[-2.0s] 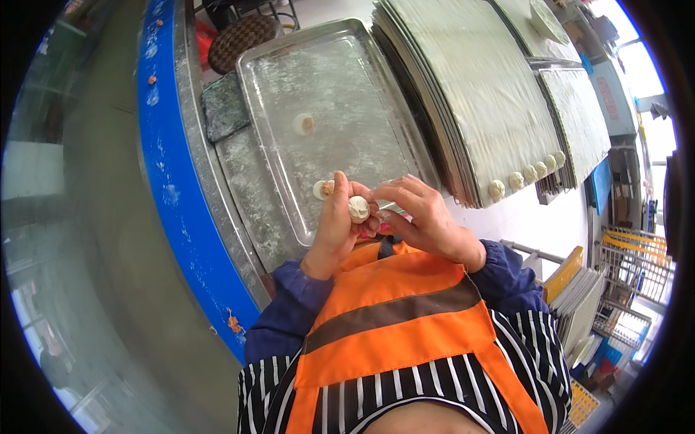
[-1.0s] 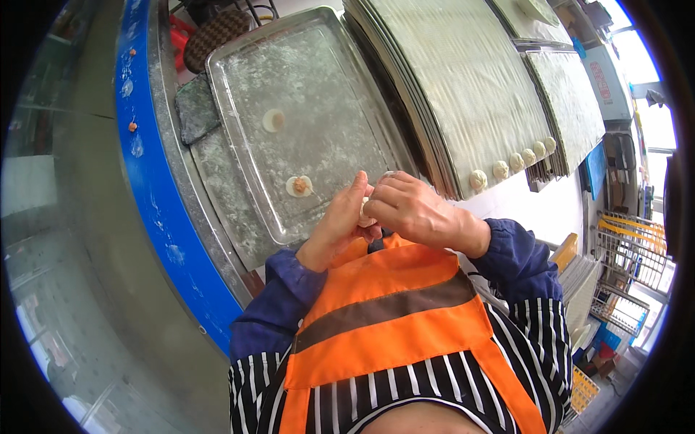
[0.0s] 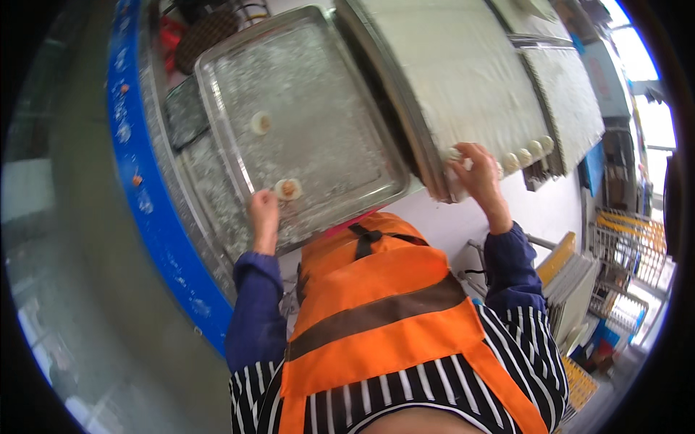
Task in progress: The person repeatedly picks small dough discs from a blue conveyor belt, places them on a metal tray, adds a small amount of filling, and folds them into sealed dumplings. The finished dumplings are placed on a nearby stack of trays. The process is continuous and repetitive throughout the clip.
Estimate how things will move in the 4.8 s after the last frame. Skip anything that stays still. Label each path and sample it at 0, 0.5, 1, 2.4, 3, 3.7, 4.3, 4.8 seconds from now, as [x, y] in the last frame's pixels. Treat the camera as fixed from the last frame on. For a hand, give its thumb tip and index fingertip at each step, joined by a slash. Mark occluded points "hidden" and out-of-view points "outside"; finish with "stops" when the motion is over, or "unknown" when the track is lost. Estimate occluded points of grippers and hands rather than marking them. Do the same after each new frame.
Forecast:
pleated white dumpling: [453, 156] [471, 156] stops
filled dough wrapper (dumpling): [288, 189] [300, 185] [305, 199] [285, 185] [279, 174] [281, 122] [259, 72] [236, 51]
left hand: [274, 193]/[272, 191] [306, 191]/[294, 187] [317, 206]/[312, 194] [306, 196]/[306, 180] [301, 185]/[292, 163] [303, 150]/[303, 136] [277, 112]/[281, 100] [238, 67]/[266, 78]
right hand: [453, 163]/[457, 146] [367, 184]/[362, 163] [330, 197]/[329, 192] [315, 188]/[307, 181] [313, 183]/[309, 180] [307, 133]/[304, 127] [287, 94]/[284, 86] [265, 73]/[260, 64]

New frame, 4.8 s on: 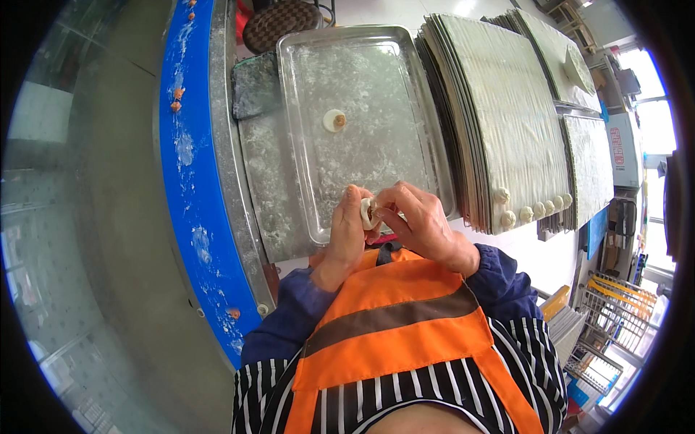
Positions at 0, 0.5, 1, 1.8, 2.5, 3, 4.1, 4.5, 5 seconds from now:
filled dough wrapper (dumpling): [369, 213] [340, 203] [324, 196] [318, 190] [373, 179] [416, 133] [492, 121] hidden hidden
white dough disc: hidden hidden [181, 55] [181, 55] [181, 55] [181, 55] [181, 55] [181, 55] [176, 90]
left hand: [344, 183]/[376, 202] [321, 171]/[347, 197] [306, 162]/[329, 187] [307, 157]/[327, 185] [372, 141]/[389, 169] [374, 104]/[397, 129] [324, 82]/[336, 97] [189, 80]/[189, 80] [180, 95]/[176, 97]
right hand: [383, 210]/[381, 203] [350, 203]/[346, 198] [333, 201]/[330, 196] [329, 199]/[317, 192] [383, 185]/[380, 174] [412, 130]/[416, 107] [492, 126]/[494, 107] [463, 73]/[462, 47] [407, 46]/[396, 22]

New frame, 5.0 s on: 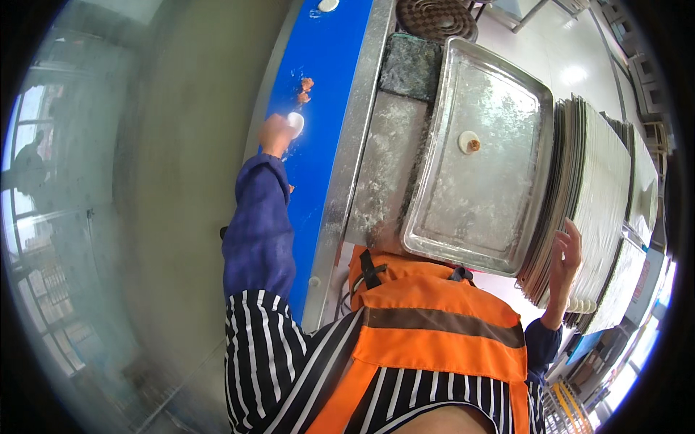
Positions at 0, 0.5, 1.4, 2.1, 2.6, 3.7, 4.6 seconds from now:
white dough disc: [294, 124] [283, 225] [468, 226] [456, 228] [452, 231] [452, 231] hidden
white dough disc: [328, 4] [328, 4] [328, 4] [293, 118] [295, 148] [414, 191] [442, 223]
white dough disc: outside outside outside outside [286, 124] [297, 207] [297, 207]
double lump of meat filling: [305, 90] [305, 90] [305, 90] hidden hidden [437, 193] [474, 241]
left hand: [292, 127]/[283, 125] [286, 228]/[280, 217] [466, 221]/[462, 218] [296, 114]/[283, 113] [287, 133]/[290, 129] [430, 167]/[445, 181] [484, 246]/[485, 231]
right hand: [558, 242]/[565, 221] [542, 220]/[543, 201] [467, 224]/[461, 215] [462, 232]/[467, 220] [451, 210]/[453, 192] [479, 207]/[467, 202] [493, 253]/[497, 250]

